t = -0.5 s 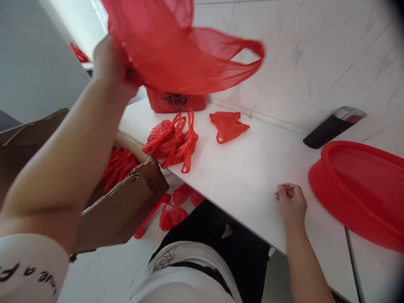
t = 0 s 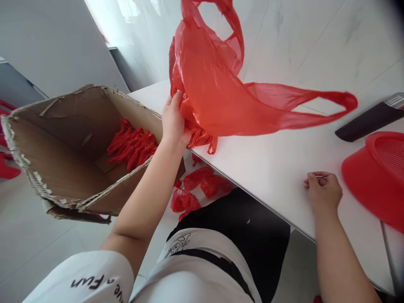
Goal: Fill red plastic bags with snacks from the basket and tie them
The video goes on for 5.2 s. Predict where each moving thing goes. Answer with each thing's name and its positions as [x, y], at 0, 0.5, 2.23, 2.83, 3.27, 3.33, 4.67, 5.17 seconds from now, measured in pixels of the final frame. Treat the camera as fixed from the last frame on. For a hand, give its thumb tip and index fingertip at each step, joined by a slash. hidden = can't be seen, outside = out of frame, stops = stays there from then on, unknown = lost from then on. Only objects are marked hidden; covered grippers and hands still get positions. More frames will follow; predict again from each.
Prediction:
large red plastic bag: [218, 93] [193, 87] hidden hidden [213, 107] [214, 110] hidden hidden
left hand: [184, 90]/[185, 94] [156, 92]/[158, 89] unknown

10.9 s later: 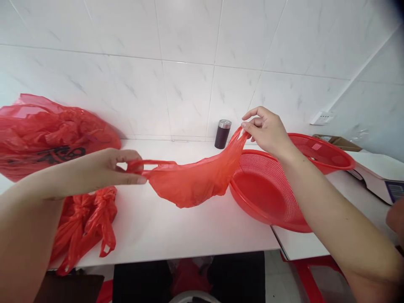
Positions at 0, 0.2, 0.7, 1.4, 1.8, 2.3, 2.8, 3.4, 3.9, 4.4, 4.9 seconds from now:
small red plastic bag: [193, 182] [197, 182] [188, 188] [205, 205] [195, 200] [189, 212] [192, 217] [187, 210] [185, 214] stops
crumpled orange-red plastic bag: hidden hidden hidden [116, 171] [116, 171] [116, 171] [116, 171] [116, 171] [121, 161] [170, 147] [173, 147]
right hand: [241, 125]/[243, 123] [231, 128]/[233, 126] [225, 133]/[224, 131] [187, 161]/[182, 158] [204, 165]/[203, 170] [198, 177]/[189, 178] [190, 188]/[184, 192] [215, 190]/[212, 197] [212, 195]/[211, 191] [210, 196]/[210, 192] [208, 195]/[211, 193]

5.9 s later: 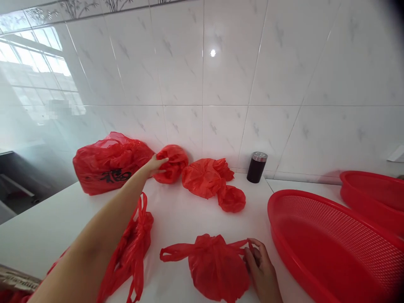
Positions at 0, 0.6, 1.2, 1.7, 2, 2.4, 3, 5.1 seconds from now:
small red plastic bag: [218, 267] [218, 269] [215, 269] [226, 269] [224, 265] [223, 275] [216, 274] outside
crumpled red plastic bag: [141, 180] [171, 169] stops
right hand: [249, 246]/[246, 241] [249, 240]/[246, 238] [223, 266]/[227, 232] [249, 264]/[240, 234] [248, 261]/[241, 252] [240, 261]/[239, 258] [240, 254]/[254, 266] outside

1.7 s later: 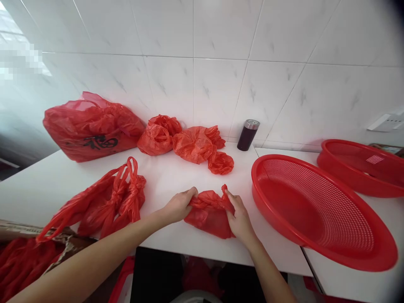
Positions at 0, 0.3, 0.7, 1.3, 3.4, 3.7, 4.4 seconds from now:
small red plastic bag: [210, 214] [208, 212] [206, 217] [201, 217] [13, 300] outside [3, 301]
knotted red snack bag: [82, 205] [82, 205] [82, 205] [82, 205] [82, 205] [82, 205] [5, 182]
left hand: [187, 208]/[195, 202] [192, 205]/[193, 201] [191, 204]/[188, 217] [173, 191]/[172, 204] [28, 265]/[35, 260] [14, 251]/[15, 251] outside
right hand: [229, 210]/[224, 190] [229, 209]/[224, 203] [222, 209]/[222, 207] [222, 204]/[233, 212] [96, 260]/[91, 253] [99, 256]/[93, 253] [100, 253]/[94, 256]

